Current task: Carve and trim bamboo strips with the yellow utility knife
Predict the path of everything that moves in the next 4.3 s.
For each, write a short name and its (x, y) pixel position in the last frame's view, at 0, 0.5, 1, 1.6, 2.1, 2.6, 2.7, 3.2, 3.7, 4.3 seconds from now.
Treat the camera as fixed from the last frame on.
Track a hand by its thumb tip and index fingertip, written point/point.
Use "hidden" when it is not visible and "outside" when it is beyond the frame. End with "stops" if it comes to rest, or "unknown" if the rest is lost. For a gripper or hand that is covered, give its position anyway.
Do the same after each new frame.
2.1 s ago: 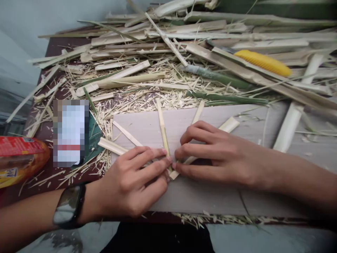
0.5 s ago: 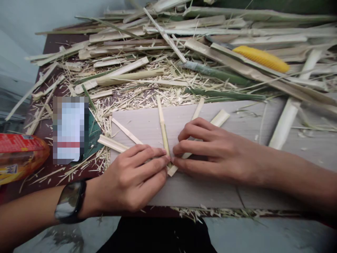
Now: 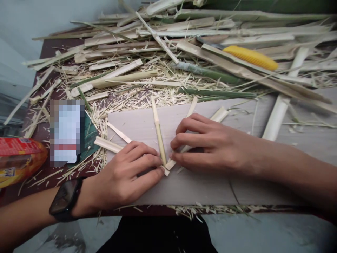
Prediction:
wide tapered bamboo strip: (113, 147) (112, 147) (113, 147) (121, 150) (125, 153) stops
thin pale bamboo strip: (124, 136) (124, 136) (126, 138) (136, 144) (136, 141) stops
thin cream bamboo strip: (192, 108) (192, 108) (191, 109) (191, 110) (189, 116) (189, 117) (188, 117) (190, 113) (196, 107) (184, 133)
wide paddle-shaped bamboo strip: (217, 117) (217, 117) (214, 118) (215, 121) (212, 122) (213, 124) (215, 125) (225, 123) (235, 121) (198, 150)
left hand: (161, 174)/(165, 171) (158, 172)/(164, 169) (157, 175)/(164, 171) (157, 186)/(161, 179) (159, 191)/(157, 186) (161, 194)/(164, 181) (160, 188)/(160, 183) (162, 189)/(161, 183) (162, 188)/(160, 184) (161, 189)/(164, 179)
right hand: (179, 157)/(176, 158) (181, 158)/(175, 158) (181, 161)/(172, 161) (180, 162)/(171, 161) (179, 172)/(177, 171) (180, 173)/(177, 171) (181, 174)/(176, 172) (182, 166)/(181, 165) (179, 163)/(179, 158) (178, 192)/(164, 156)

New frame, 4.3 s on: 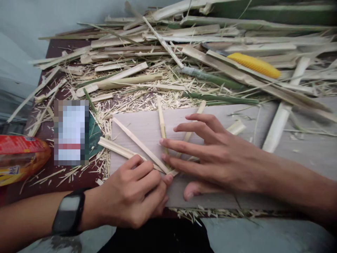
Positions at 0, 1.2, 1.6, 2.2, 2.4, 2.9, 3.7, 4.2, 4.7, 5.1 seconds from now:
thin cream bamboo strip: (187, 136) (184, 143) (184, 143) (184, 143) (184, 143) (184, 143) (183, 147) (192, 138) (189, 140) (195, 137)
left hand: (164, 191)/(167, 181) (165, 194)/(160, 196) (163, 190)/(169, 178) (163, 190)/(167, 178) (162, 192)/(168, 180) (163, 192)/(167, 180) (163, 194)/(168, 178) (176, 223)/(171, 177) (174, 225)/(171, 176) (172, 222)/(171, 176)

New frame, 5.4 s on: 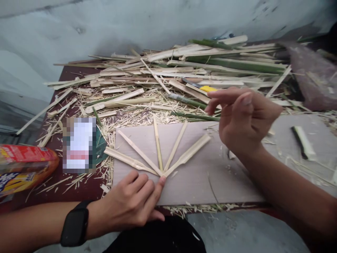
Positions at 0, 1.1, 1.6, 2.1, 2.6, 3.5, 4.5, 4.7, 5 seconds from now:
wide tapered bamboo strip: (131, 162) (122, 134) (123, 134) (125, 136) stops
thin pale bamboo strip: (140, 152) (135, 130) (140, 130) (154, 139) stops
thin yellowish bamboo strip: (158, 144) (157, 129) (156, 133) (159, 127) stops
thin cream bamboo strip: (176, 145) (163, 144) (160, 126) stops
wide paddle-shaped bamboo strip: (188, 155) (168, 147) (177, 118) (188, 121) stops
long pale bamboo slat: hidden hidden hidden (187, 75) (186, 76) (199, 61) (182, 79) stops
long narrow bamboo slat: hidden hidden hidden hidden hidden hidden (211, 52) (211, 52) (218, 54)
left hand: (167, 218)/(165, 178) (155, 191)/(152, 159) (152, 182)/(152, 160) (155, 199)/(161, 170) (155, 196)/(160, 170) (155, 192)/(160, 170) stops
right hand: (242, 96)/(211, 97) (174, 150)/(164, 141) (179, 123)/(173, 113) (212, 86)/(210, 79) (211, 89)/(209, 82) (245, 67)/(243, 73) (218, 68)/(215, 68) (221, 65)/(221, 56) (222, 60)/(222, 55)

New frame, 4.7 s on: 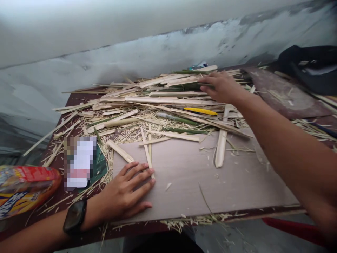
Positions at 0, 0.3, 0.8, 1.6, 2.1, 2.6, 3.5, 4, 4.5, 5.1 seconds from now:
thin pale bamboo strip: (147, 152) (147, 152) (147, 152) (147, 152) (147, 152) (147, 152) (147, 152) (148, 156) (148, 161) (148, 157)
long narrow bamboo slat: (190, 80) (194, 82) (206, 83) stops
short flat bamboo strip: hidden hidden hidden hidden hidden hidden (189, 120) (156, 152) (153, 154) (153, 162)
left hand: (151, 205)/(154, 182) (150, 203)/(155, 182) (150, 203)/(155, 181) (148, 199)/(155, 181) (147, 198)/(155, 182) (148, 198)/(155, 181) (151, 204)/(156, 184) (153, 215)/(154, 192) stops
right hand: (199, 89)/(198, 82) (198, 85)/(198, 81) (205, 86)/(206, 81) (229, 103)/(238, 92) (219, 110)/(222, 106) (209, 128)/(206, 119) (197, 136)/(190, 133) (154, 153)/(149, 147) (157, 166)/(149, 157) (156, 169)/(150, 161)

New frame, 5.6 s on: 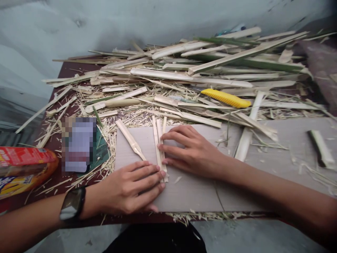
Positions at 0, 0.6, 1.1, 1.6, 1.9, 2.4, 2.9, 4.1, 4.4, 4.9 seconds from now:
thin pale bamboo strip: (157, 145) (155, 142) (147, 144) stops
long pale bamboo slat: (190, 78) (190, 78) (190, 78) (190, 78) (190, 78) (190, 78) (190, 78) (190, 78) (181, 75) hidden
short flat bamboo strip: (162, 150) (173, 151) (192, 146) stops
broad pale bamboo piece: hidden hidden hidden (177, 104) (174, 104) (179, 79) hidden (123, 96) stops
left hand: (159, 210)/(163, 186) (158, 206)/(164, 180) (157, 200)/(163, 178) (159, 203)/(165, 178) (160, 203)/(164, 178) (159, 204)/(163, 177) (158, 205)/(162, 178) (157, 203)/(161, 178) stops
right hand: (164, 159)/(159, 149) (171, 149)/(170, 144) (221, 106)/(215, 99) (215, 89)/(210, 89) (190, 109)/(187, 103) (190, 91)/(183, 79) (140, 99)/(142, 102) (139, 94)/(137, 96) (139, 96)/(141, 92) (149, 77)/(145, 83)

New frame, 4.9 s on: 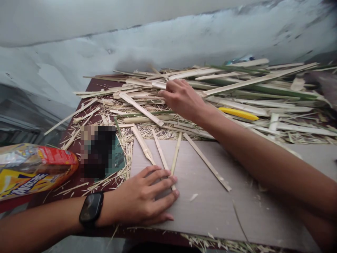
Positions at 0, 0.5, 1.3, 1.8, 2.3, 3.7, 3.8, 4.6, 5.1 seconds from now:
thin pale bamboo strip: (162, 156) (162, 156) (162, 156) (162, 156) (181, 183) (181, 180) (179, 182) (177, 172) (179, 181)
thin yellowish bamboo strip: (176, 153) (176, 153) (176, 153) (176, 153) (173, 170) (167, 150) stops
long wide grooved bamboo slat: hidden (159, 87) (93, 115) (213, 148) (192, 157) (242, 150) (242, 143) (187, 186) (185, 170)
left hand: (172, 218)/(176, 192) (173, 219)/(177, 193) (171, 216)/(177, 193) (172, 213)/(174, 195) outside/(180, 224) (181, 248)/(182, 203) (182, 247)/(181, 203) (180, 252)/(182, 207) outside/(184, 211)
right hand: (167, 95)/(162, 100) (168, 94)/(168, 100) (141, 109)/(148, 115) (189, 158)/(213, 154) (182, 167)/(188, 160) (216, 114)/(228, 120) (221, 110)/(230, 120) (184, 136)/(198, 146) (176, 139)/(176, 137)

